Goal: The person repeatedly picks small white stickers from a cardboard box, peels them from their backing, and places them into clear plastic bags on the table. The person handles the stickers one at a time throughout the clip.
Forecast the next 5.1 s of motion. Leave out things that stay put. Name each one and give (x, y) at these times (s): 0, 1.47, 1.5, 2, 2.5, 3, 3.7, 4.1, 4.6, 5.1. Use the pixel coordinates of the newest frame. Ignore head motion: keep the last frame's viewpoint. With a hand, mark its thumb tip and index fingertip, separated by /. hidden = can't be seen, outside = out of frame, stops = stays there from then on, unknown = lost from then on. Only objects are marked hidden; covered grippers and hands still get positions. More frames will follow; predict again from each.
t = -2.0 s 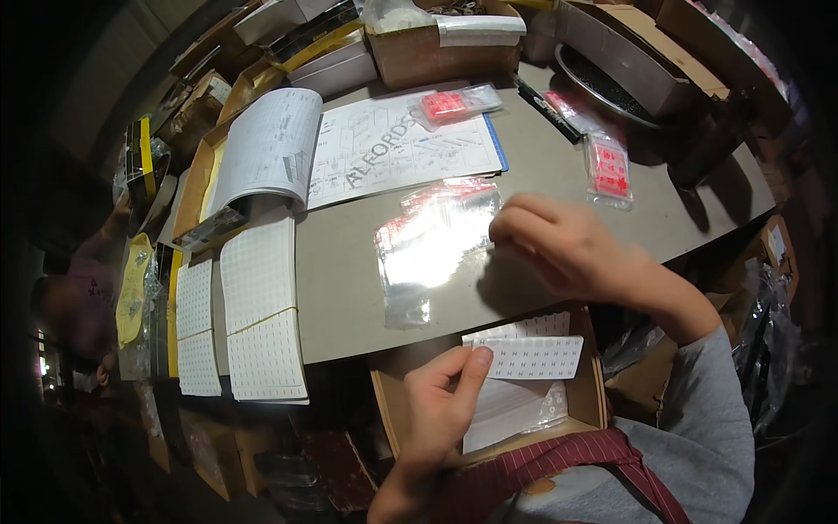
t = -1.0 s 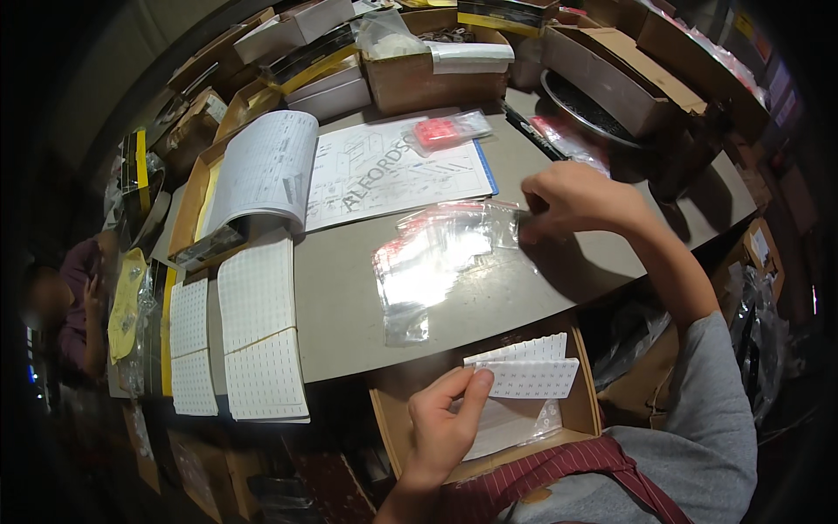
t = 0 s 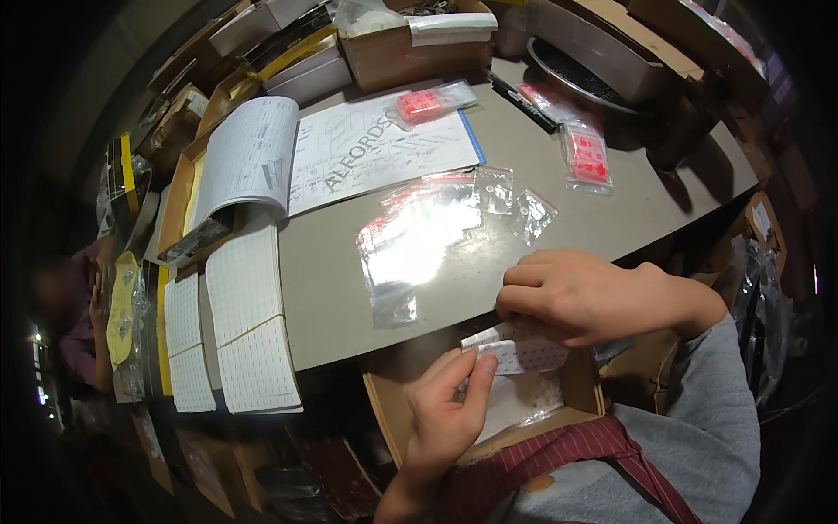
folded white sticker sheet: (513, 364) (525, 375) (525, 378) (496, 364) (480, 362) (498, 348) (502, 351) (498, 355) (554, 376) (549, 364)
small clear zip bag: hidden hidden hidden hidden hidden (494, 214) (477, 211) (483, 219) (496, 268) (521, 279)
left hand: (489, 358)/(479, 370) (481, 384)/(485, 377) (479, 386)/(484, 378) (452, 371)/(453, 368) (451, 359)/(448, 364) (467, 359)/(459, 363) (470, 358)/(465, 361) (468, 365)/(462, 367) (536, 393)/(531, 395) (532, 364)/(522, 364)
right hand: (545, 331)/(517, 311) (504, 188)/(509, 163) (508, 186)/(514, 159) (558, 297)/(530, 272) (546, 326)/(516, 305) (534, 236)/(529, 221) (497, 210)/(494, 197) (503, 223)/(503, 211) (508, 280)/(502, 262) (526, 262)/(517, 252)

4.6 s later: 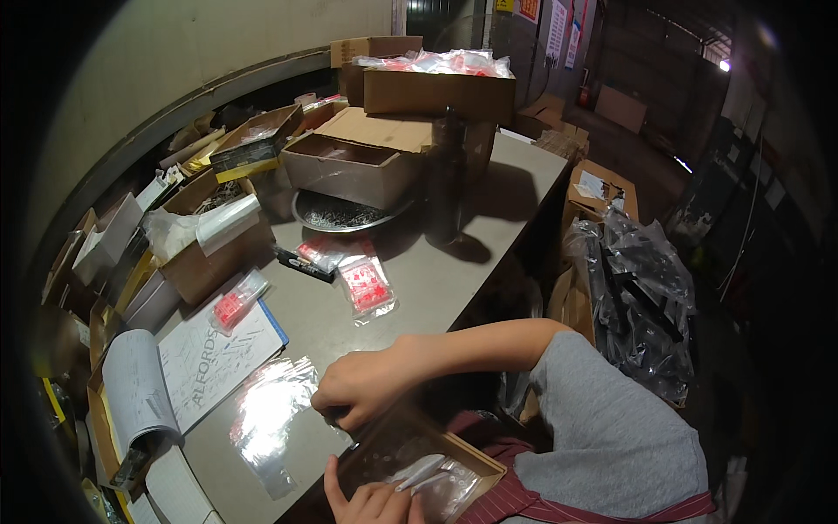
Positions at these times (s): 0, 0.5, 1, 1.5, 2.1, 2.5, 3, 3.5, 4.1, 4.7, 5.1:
folded white sticker sheet: (422, 477) (415, 469) (410, 462) (414, 459) (413, 460) (413, 457) (401, 452) (380, 451) (396, 446) (387, 496) outside
small clear zip bag: (335, 419) (349, 422) (343, 417) (347, 423) (340, 415) (338, 420) (335, 411) (335, 411) (335, 411) (335, 411) (349, 443)
small clear zip bag: hidden hidden (307, 381) (293, 371) (312, 367) (312, 367) (312, 367) (312, 367) (312, 367) (324, 379) (329, 411)
left hand: (416, 496)/(412, 500) (408, 474)/(401, 478) (406, 467)/(401, 473) (398, 457)/(395, 467) (382, 457)/(385, 458) (380, 454)/(382, 460) (365, 451)/(370, 458) (343, 449)/(351, 447) (361, 449)/(363, 452) (341, 510)/(338, 498) outside
right hand: (347, 424)/(338, 411) (337, 413)/(336, 404) (356, 391)/(350, 373) (314, 364)/(305, 358) (403, 448)/(382, 436) (354, 411)/(350, 399) (372, 415)/(368, 392) (419, 414)/(404, 404) (342, 372)/(343, 359) (340, 374)/(330, 350) (400, 471)/(337, 422)

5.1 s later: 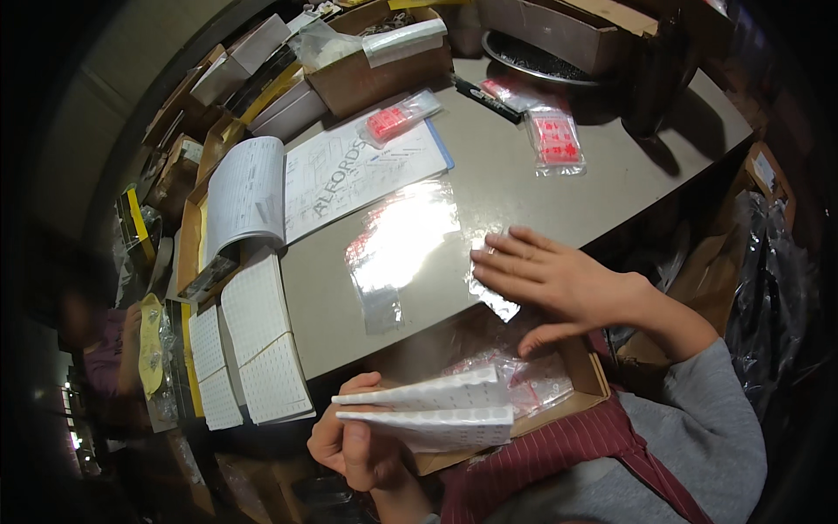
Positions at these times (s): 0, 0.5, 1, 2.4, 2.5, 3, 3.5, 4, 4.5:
folded white sticker sheet: (432, 411) (446, 376) (390, 389) (447, 381) (444, 382) (445, 384) (453, 377) (467, 380) (470, 380)
left hand: (349, 429)/(363, 396) (380, 399)/(395, 411) (311, 429)/(320, 407) (431, 376)/(426, 363) (429, 375)/(424, 363) (410, 370)/(412, 356) (413, 368)/(416, 351) (431, 370)/(433, 353) (433, 374)/(435, 357)
right hand: (522, 346)/(484, 267) (503, 334)/(492, 315) (513, 385)/(509, 380) (506, 325)/(477, 307) (505, 328)/(479, 309) (481, 323)/(463, 313) (451, 228)/(432, 207) (490, 194)/(489, 192) (509, 215)/(509, 195)

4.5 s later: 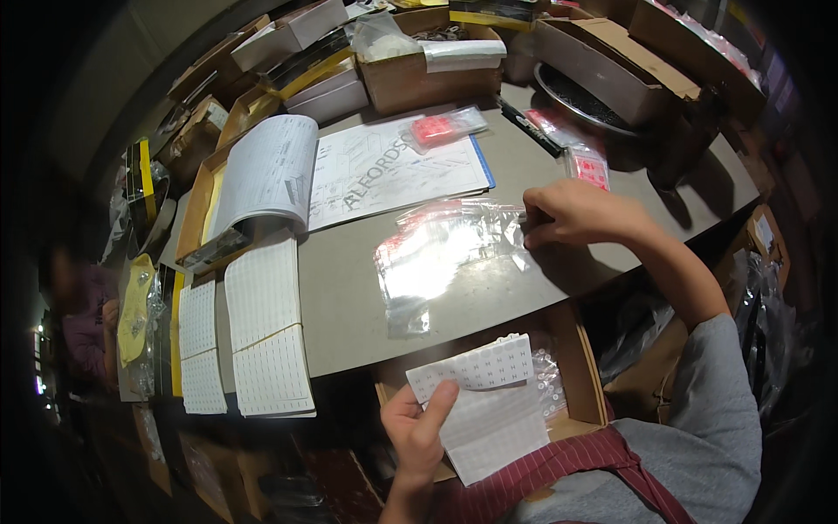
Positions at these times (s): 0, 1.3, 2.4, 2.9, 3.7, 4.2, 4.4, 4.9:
folded white sticker sheet: (482, 397) (493, 403) (482, 401) (474, 402) (521, 411) (523, 399) (526, 383) (497, 360)
small clear zip bag: (520, 241) (547, 266) hidden hidden hidden hidden hidden hidden
small clear zip bag: hidden (517, 232) (505, 231) (530, 316) hidden hidden hidden hidden
left hand: (446, 387)/(449, 370) (468, 398)/(466, 387) (444, 408)/(443, 390) (426, 411)/(425, 389) (447, 405)/(433, 366) (428, 382)/(431, 353) (428, 370)/(423, 345) (469, 364)/(453, 349)
right hand: (537, 243)/(538, 223) (555, 360)/(533, 358) (524, 236)/(515, 217) (545, 311)/(547, 261) (523, 365)/(506, 352) (523, 349)/(492, 341) (560, 324)/(504, 329) (542, 360)/(516, 325)

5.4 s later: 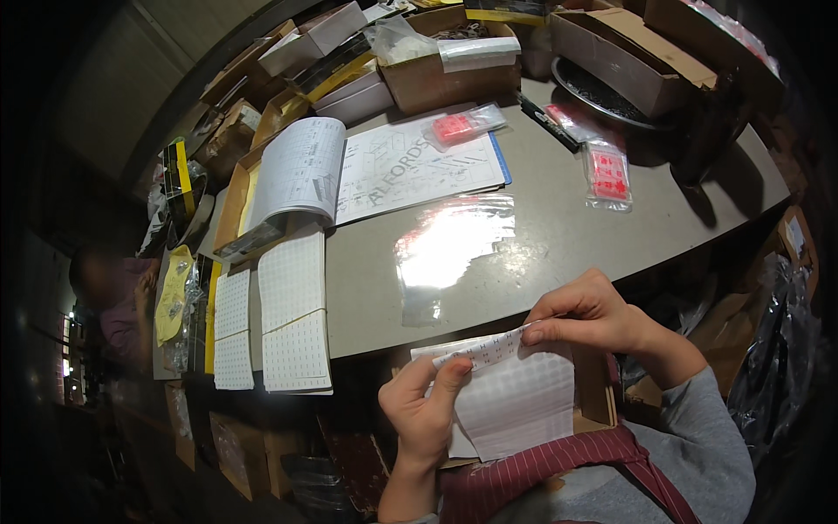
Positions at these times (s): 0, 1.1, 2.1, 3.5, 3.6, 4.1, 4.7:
folded white sticker sheet: (504, 380) (509, 368) (506, 361) (502, 350) (503, 348) (497, 359) (499, 358)
small clear zip bag: hidden hidden hidden (482, 215) (483, 215) (544, 208) (539, 214)
left hand: (466, 361)/(462, 362) (486, 383)/(479, 364) (485, 368)/(490, 349) (485, 347)/(482, 334) (485, 348)/(482, 334) (484, 350)/(480, 341) (480, 346)/(477, 332)
right hand: (531, 338)/(525, 338) (543, 324)/(530, 302) (540, 331)/(524, 309) (500, 213)/(496, 198) (503, 210)/(498, 196) (551, 336)/(531, 315) (546, 213)/(551, 202)

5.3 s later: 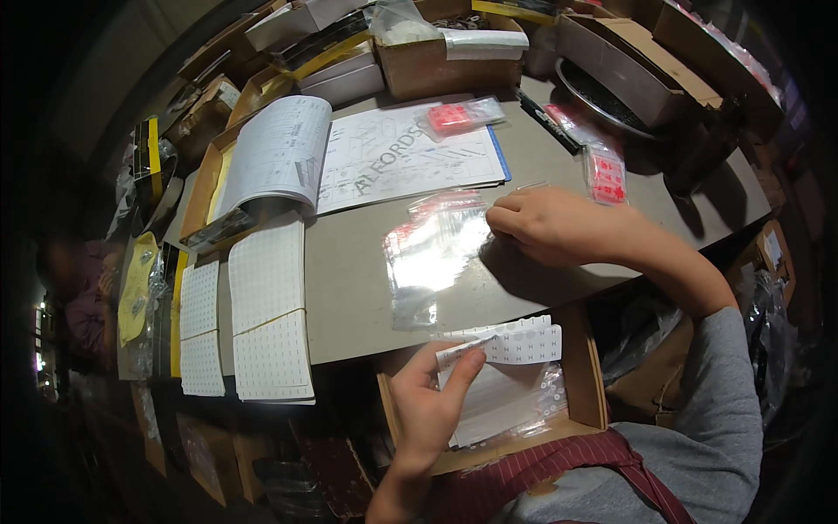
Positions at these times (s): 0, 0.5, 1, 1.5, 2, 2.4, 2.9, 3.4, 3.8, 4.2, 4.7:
folded white sticker sheet: (498, 364) (482, 370) (485, 367) (480, 363) (485, 358) (484, 360) (494, 363) (489, 362) (494, 367) (495, 367) (490, 374)
small clear zip bag: (495, 238) (542, 267) hidden hidden hidden hidden hidden hidden hidden hidden hidden
small clear zip bag: hidden hidden hidden hidden (526, 235) (541, 236) (562, 237) (558, 239) (557, 286) (549, 302) hidden
small clear zip bag: hidden hidden hidden hidden (496, 219) (488, 214) (521, 216) (521, 216) (521, 216) (512, 212) hidden
left hand: (477, 354)/(473, 341) (446, 373)/(439, 360) (458, 365)/(451, 353) (458, 346)/(451, 335) (465, 346)/(455, 333) (466, 347)/(459, 336) (477, 355)/(468, 345) (468, 351)/(462, 340) (471, 354)/(466, 343) (471, 358)/(466, 343) (457, 368)/(451, 355)
right hand: (513, 245)/(507, 227) (560, 301)/(544, 257) (561, 334)/(546, 315) (516, 264)/(508, 245) (524, 224)/(535, 200) (504, 217)/(504, 200) (547, 327)/(522, 306) (564, 232)/(564, 224) (561, 255)/(568, 232) (522, 212)/(521, 200) (560, 313)/(561, 280)

